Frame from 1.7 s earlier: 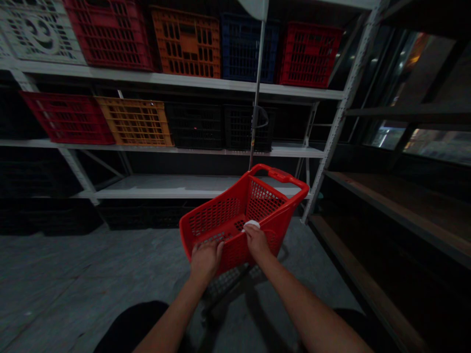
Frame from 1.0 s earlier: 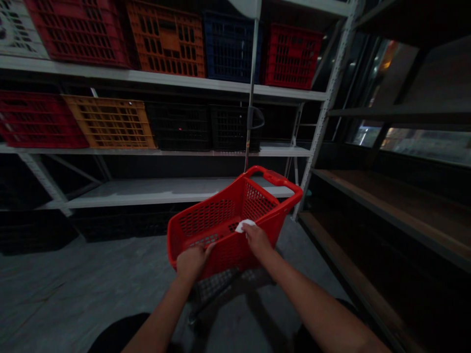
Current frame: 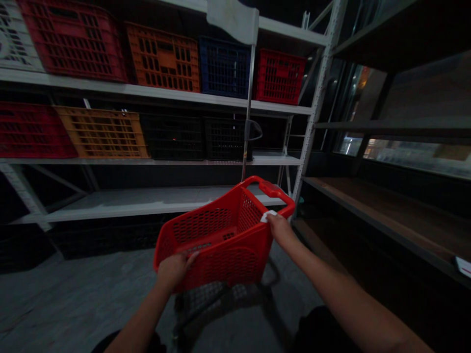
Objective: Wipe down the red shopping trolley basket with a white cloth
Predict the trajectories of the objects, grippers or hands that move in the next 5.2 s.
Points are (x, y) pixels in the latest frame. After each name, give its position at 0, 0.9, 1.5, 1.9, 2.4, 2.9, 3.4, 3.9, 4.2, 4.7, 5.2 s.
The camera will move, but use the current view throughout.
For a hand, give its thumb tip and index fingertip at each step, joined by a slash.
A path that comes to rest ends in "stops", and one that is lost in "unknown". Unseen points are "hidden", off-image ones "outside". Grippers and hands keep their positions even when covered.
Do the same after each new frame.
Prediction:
red shopping trolley: (223, 238) (216, 236) (214, 235) (213, 235) (213, 235) (210, 232) (209, 232) (210, 231) (211, 232) (215, 232) (211, 228)
white cloth: (268, 216) (251, 224) (259, 227) (263, 226) (274, 217) (263, 213) (251, 225) (253, 225) (249, 229) (245, 229) (242, 215)
left hand: (196, 253)/(186, 261) (246, 225)/(244, 229) (243, 228)/(239, 232) (238, 227)/(234, 233) (242, 226)/(238, 229) (235, 224)/(232, 231) (224, 228)/(225, 236) (217, 231)/(221, 237) (210, 233)/(214, 241) (195, 231)/(201, 236) (237, 240)/(220, 241)
right hand: (272, 220)/(267, 218) (252, 233)/(243, 227) (263, 237)/(258, 229) (263, 236)/(257, 225) (278, 219)/(271, 217) (269, 214)/(264, 216) (255, 221)/(252, 227) (259, 231)/(250, 228) (257, 239)/(248, 235) (253, 242)/(246, 237) (247, 217)/(241, 219)

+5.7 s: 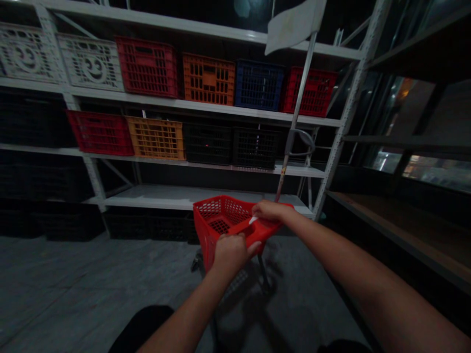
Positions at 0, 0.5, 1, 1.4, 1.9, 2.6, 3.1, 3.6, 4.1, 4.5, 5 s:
red shopping trolley: (235, 226) (235, 224) (240, 227) (244, 228) (245, 229) (252, 233) stops
white cloth: (253, 220) (253, 217) (248, 219) (260, 222) (273, 232) (290, 231) (289, 234) (286, 226) (270, 218) (279, 228) (294, 227)
left hand: (258, 243)/(241, 240) (250, 241)/(234, 239) (241, 237)/(226, 237) (243, 232)/(236, 232) (248, 231)/(235, 236) (250, 233)/(238, 239) (242, 232)/(231, 239) (240, 232)/(228, 239) (240, 229)/(229, 236) (235, 229)/(225, 235) (228, 225)/(220, 228)
right hand: (257, 216)/(255, 220) (256, 215)/(255, 219) (257, 221)/(254, 224) (262, 228)/(257, 223) (278, 239)/(274, 237) (294, 244)/(289, 229) (291, 246)/(285, 232) (287, 230)/(281, 226) (275, 220)/(273, 223) (281, 237)/(274, 234) (302, 235)/(298, 232)

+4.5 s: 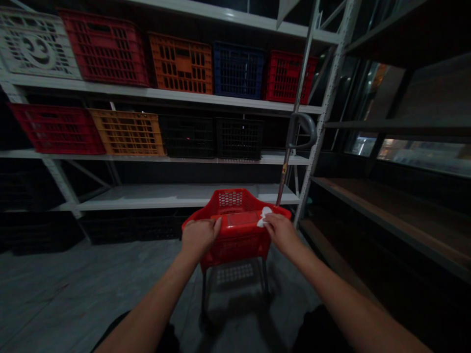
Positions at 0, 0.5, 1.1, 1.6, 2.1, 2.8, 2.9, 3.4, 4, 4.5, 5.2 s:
red shopping trolley: (235, 224) (237, 222) (236, 219) (238, 223) (235, 223) (238, 222) (238, 223) (236, 225) (236, 231) (237, 234) (237, 237)
white cloth: (264, 216) (278, 213) (258, 227) (268, 226) (255, 228) (256, 224) (266, 218) (248, 227) (240, 232) (241, 236) (234, 243)
left hand: (221, 220)/(212, 228) (214, 217)/(207, 222) (242, 214)/(242, 213) (236, 213)/(238, 214) (225, 214)/(229, 212) (235, 228)/(233, 227) (244, 229)/(237, 229) (234, 231)/(225, 237) (214, 233)/(208, 237) (203, 239)/(199, 242) (195, 232)/(188, 240)
right hand: (266, 223)/(260, 222) (286, 219)/(282, 217) (250, 237)/(246, 225) (273, 229)/(265, 223) (258, 233)/(250, 228) (264, 226)/(257, 219) (268, 222)/(264, 214) (250, 226)/(244, 223) (244, 232)/(238, 228) (243, 237)/(236, 233) (239, 241)/(231, 239)

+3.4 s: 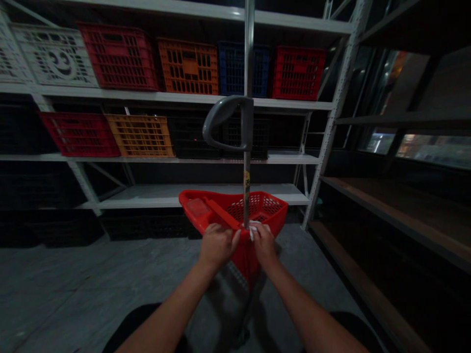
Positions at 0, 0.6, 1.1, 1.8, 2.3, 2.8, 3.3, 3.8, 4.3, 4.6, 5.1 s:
red shopping trolley: (241, 227) (242, 232) (242, 236) (243, 239) (241, 239) (242, 236) (240, 237) (243, 236) stops
white cloth: (254, 228) (246, 233) (246, 237) (240, 244) (202, 218) (203, 221) (213, 204) (207, 212) (201, 227) (204, 222) (216, 196)
left hand: (239, 232)/(230, 238) (219, 234)/(213, 237) (208, 240)/(204, 243) (200, 233)/(194, 240) (189, 229)/(184, 238) (186, 228)/(181, 239) (185, 232)/(180, 242) stops
right hand: (255, 228)/(250, 224) (250, 233)/(243, 228) (248, 238)/(242, 233) (244, 242)/(237, 239) (205, 230)/(197, 233) (208, 225)/(199, 227) (216, 209)/(210, 208) (209, 217)/(203, 219) (207, 230)/(198, 233) (211, 226)/(202, 228) (217, 196)/(212, 197)

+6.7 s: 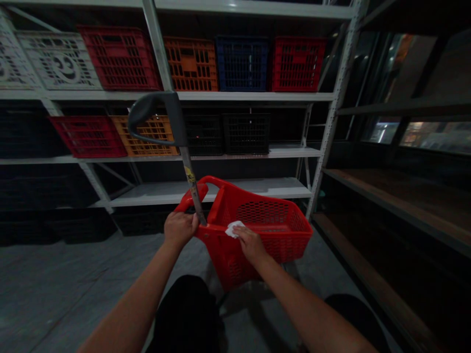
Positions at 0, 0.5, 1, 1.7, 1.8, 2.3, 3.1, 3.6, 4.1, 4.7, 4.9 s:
white cloth: (235, 228) (259, 235) (254, 282) (270, 316) (269, 314) (252, 290) (247, 298) (254, 291) (247, 291) (248, 292) (249, 296)
left hand: (197, 216)/(192, 224) (192, 223)/(185, 209) (254, 278)/(254, 285) (267, 313)/(269, 322) (267, 310)/(267, 319) (250, 280)/(246, 288) (245, 279)/(243, 287) (246, 309)/(251, 305) (247, 271)/(244, 279) (245, 271)/(243, 279) (244, 273)/(244, 278)
right hand: (240, 238)/(230, 232) (263, 241)/(256, 235) (256, 253)/(258, 250) (251, 213)/(254, 216) (251, 213)/(254, 217) (247, 261)/(243, 246) (248, 281)/(246, 281) (259, 265)/(260, 273) (251, 282)/(249, 276) (252, 277)/(256, 259) (251, 279)/(254, 279)

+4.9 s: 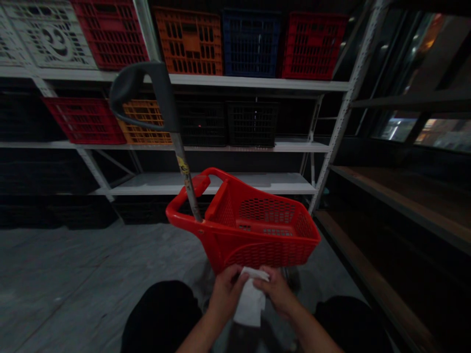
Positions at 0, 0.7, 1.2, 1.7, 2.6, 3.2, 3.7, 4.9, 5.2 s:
red shopping trolley: (249, 225) (250, 228) (251, 227) (250, 225) (248, 224) (242, 220) (236, 217) (231, 217) (230, 218)
white cloth: (251, 296) (270, 240) (231, 230) (236, 228) (245, 227) (287, 240) (271, 251) (272, 255) (261, 253)
left hand: (247, 272)/(247, 276) (201, 220)/(195, 221) (206, 219)/(199, 219) (210, 218)/(201, 219) (203, 212)/(198, 211) (200, 214)/(191, 201) (244, 232)/(243, 229) (230, 233)/(226, 230) (228, 232)/(227, 230)
right hand: (254, 278)/(256, 278) (283, 247)/(267, 241) (243, 243)/(226, 226) (247, 240)/(233, 225) (250, 236)/(238, 225) (294, 252)/(282, 236) (281, 263)/(267, 251) (284, 268)/(270, 258) (267, 272)/(255, 258)

